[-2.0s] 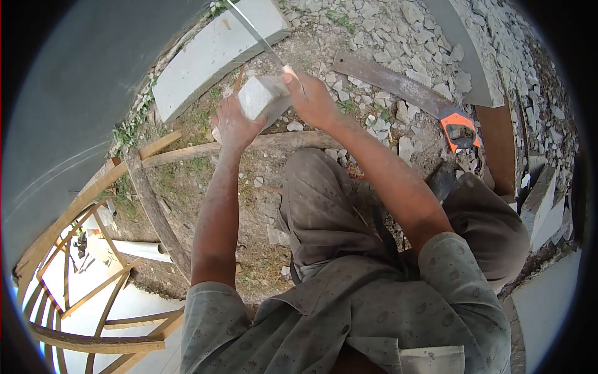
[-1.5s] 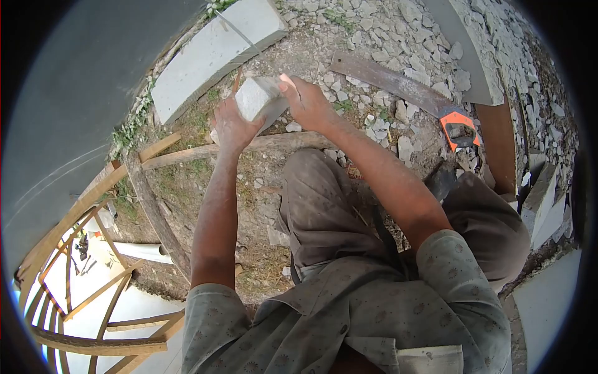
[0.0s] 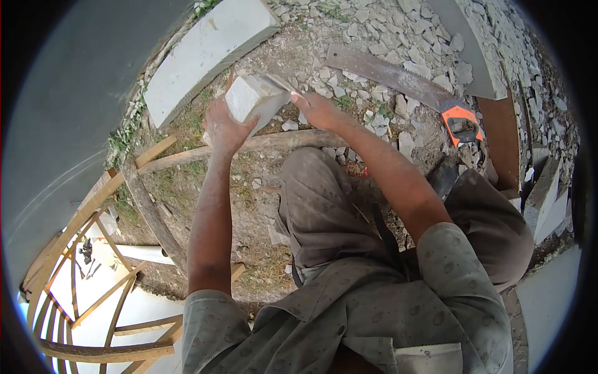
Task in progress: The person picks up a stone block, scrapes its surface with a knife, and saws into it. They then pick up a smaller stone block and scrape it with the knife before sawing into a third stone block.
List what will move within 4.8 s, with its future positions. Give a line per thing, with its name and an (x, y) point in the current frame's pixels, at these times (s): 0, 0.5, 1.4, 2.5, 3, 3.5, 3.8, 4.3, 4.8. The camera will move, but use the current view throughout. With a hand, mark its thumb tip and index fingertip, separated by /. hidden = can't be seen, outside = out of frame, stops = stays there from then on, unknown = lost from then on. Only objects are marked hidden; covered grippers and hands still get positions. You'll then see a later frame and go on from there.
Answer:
knife with pale orange handle: (283, 86) (284, 68) (265, 82) (360, 71) (399, 78) (348, 89) (366, 102) (381, 131) (381, 131)
small square stone block: (255, 101) (256, 100) (256, 100) (268, 99) outside stops
stone block with tan-stained edge: hidden hidden hidden (509, 209) (509, 209) (509, 209) (509, 209) (485, 225) (508, 225)
left hand: (256, 117)/(228, 97) (255, 113)/(227, 92) (254, 117)/(228, 95) (262, 98)/(229, 79) outside (324, 176)/(308, 155) (325, 170)/(310, 152) (311, 173)/(297, 158) (310, 171)/(299, 158)
right hand: (291, 96)/(298, 105) (298, 105)/(305, 103) (289, 102)/(294, 103) (372, 97)/(373, 104) (416, 111)/(414, 118) (370, 134)/(374, 126) (454, 202)/(461, 177) (505, 240)/(496, 237) (504, 236)/(511, 243)

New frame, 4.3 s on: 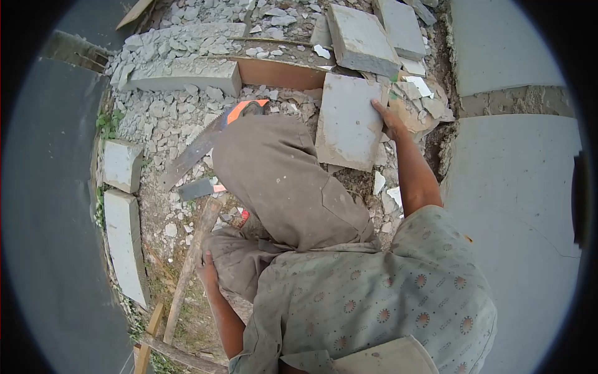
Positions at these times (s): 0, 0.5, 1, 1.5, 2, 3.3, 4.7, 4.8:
knife with pale orange handle: (202, 189) (202, 189) (202, 189) (187, 201) (176, 195) (120, 261) (130, 256) (143, 246)
stone block with tan-stained edge: (351, 122) (333, 101) (138, 147) (156, 260) (157, 253) (150, 251) stops
left hand: (208, 252)/(201, 251) (206, 252)/(201, 251) (154, 246)/(116, 242) (165, 276)/(139, 276) (164, 280)/(138, 279) (162, 271)/(137, 279) (166, 277)/(142, 284) (163, 276)/(140, 283)
right hand: (374, 101)/(376, 109) (336, 110)/(362, 98) (142, 159)/(92, 142) (179, 220)/(159, 207) (189, 206)/(180, 199) (143, 277)/(138, 268) (151, 264)/(150, 255) (155, 257)/(154, 249)

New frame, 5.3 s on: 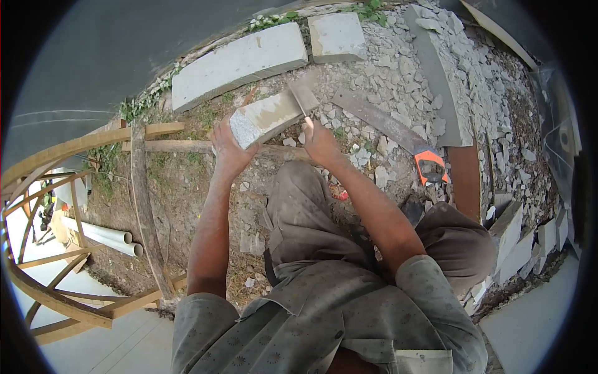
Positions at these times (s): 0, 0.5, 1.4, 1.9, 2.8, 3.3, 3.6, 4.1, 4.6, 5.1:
knife with pale orange handle: (299, 102) (288, 97) (295, 81) (300, 82) (329, 117) (272, 115) (249, 129) (243, 102) (299, 107) (276, 104)
stone block with tan-stained edge: (272, 115) (272, 115) (268, 115) (267, 113) (264, 112) (245, 118) (263, 124) (262, 114) (269, 129) (280, 129)
left hand: (254, 143)/(230, 113) (254, 143)/(230, 114) (251, 145)/(226, 116) (249, 144)/(225, 113) (243, 138)/(218, 112) (240, 118)/(207, 129) (236, 120)/(223, 132) (227, 104)/(222, 122) (264, 138)/(237, 132) (272, 160)/(243, 131)
right hand: (302, 124)/(308, 125) (302, 121)/(307, 121) (310, 115)/(312, 117) (313, 113)/(313, 113) (325, 121)/(331, 127) (288, 150)/(290, 144) (273, 156)/(274, 149) (267, 127)/(266, 125) (307, 114)/(306, 114) (312, 135)/(315, 127)

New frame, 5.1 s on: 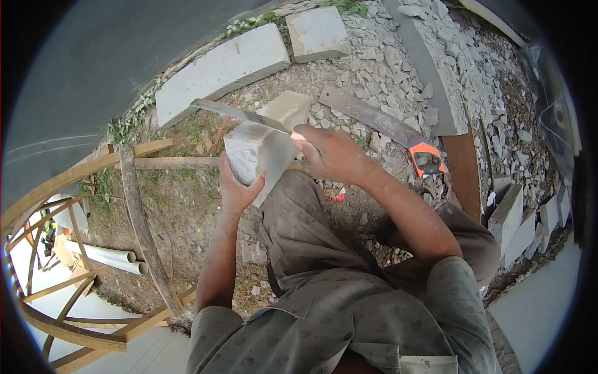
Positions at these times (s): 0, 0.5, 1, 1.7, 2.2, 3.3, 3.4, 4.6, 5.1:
knife with pale orange handle: (257, 119) (328, 117) (329, 116) (363, 116) (347, 169) (407, 170) (398, 153) (313, 108) (256, 93)
stone block with tan-stained edge: (266, 140) (293, 143) (291, 142) (294, 166) (291, 181) (346, 185) (350, 185) (279, 133) (276, 132)
left hand: (262, 173)/(228, 147) (284, 177)/(251, 149) (278, 181)/(244, 158) (284, 197)/(269, 169) (269, 218)/(246, 202) (338, 218)/(313, 179) (340, 217)/(315, 177) (275, 151)/(243, 127) (282, 147)/(247, 122)
right hand: (298, 147)/(301, 137) (338, 138)/(342, 132) (334, 146)/(339, 141) (369, 145)/(371, 145) (365, 199)/(369, 192) (402, 188)/(406, 183) (411, 178)/(415, 178) (325, 146)/(327, 137) (299, 148)/(300, 134)

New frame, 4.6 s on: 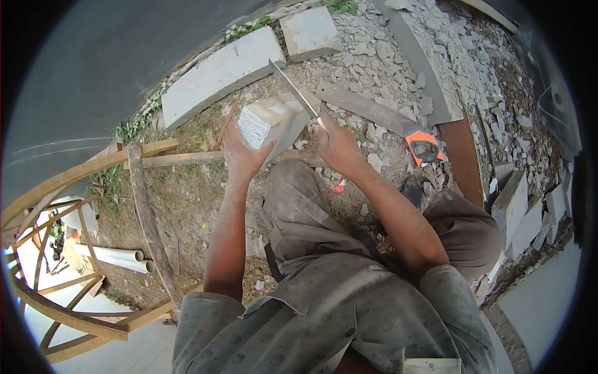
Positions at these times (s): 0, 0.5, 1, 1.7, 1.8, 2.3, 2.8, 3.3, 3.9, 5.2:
knife with pale orange handle: (300, 96) (244, 82) (256, 77) (259, 104) (263, 86) (266, 93) (290, 99) (270, 91) (296, 99) (296, 100)
stone block with tan-stained edge: (273, 123) (270, 122) (269, 124) (267, 123) (266, 124) (266, 125) (267, 125) (267, 124) (268, 124) (270, 101)
left hand: (270, 140)/(240, 119) (276, 135)/(242, 114) (271, 138)/(238, 117) (270, 139)/(239, 121) (268, 135)/(237, 117) (270, 139)/(237, 119) (266, 142)/(234, 122) (267, 145)/(234, 125) (264, 147)/(232, 130) (278, 102)/(255, 84)
right hand: (314, 130)/(315, 122) (284, 127)/(284, 116) (291, 121)/(293, 115) (284, 118)/(289, 112) (290, 111)/(296, 107) (291, 114)/(297, 110) (303, 114)/(311, 111) (296, 116)/(303, 111) (315, 127)/(321, 123) (307, 126)/(309, 119)

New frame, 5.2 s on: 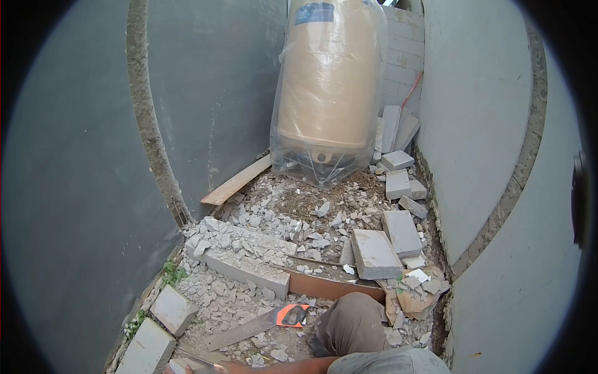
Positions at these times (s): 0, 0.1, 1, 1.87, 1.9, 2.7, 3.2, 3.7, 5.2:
knife with pale orange handle: (196, 360) (202, 364) (176, 347) (180, 346) (180, 347) (190, 345) (196, 356) (190, 363) (195, 348)
stone block with tan-stained edge: (183, 368) (189, 373) outside stops
left hand: (188, 366)/(168, 363) (185, 368)/(168, 364) (178, 369)/(160, 368) (175, 370)/(157, 369) (175, 371)/(158, 370) outside outside stops
right hand: (214, 369)/(213, 366) (215, 369)/(214, 365) (204, 369)/(206, 366) (203, 364)/(203, 360) (202, 365)/(201, 361) (215, 363)/(218, 361) (212, 364)/(215, 362) (208, 372)/(212, 368) (215, 361)/(218, 358)

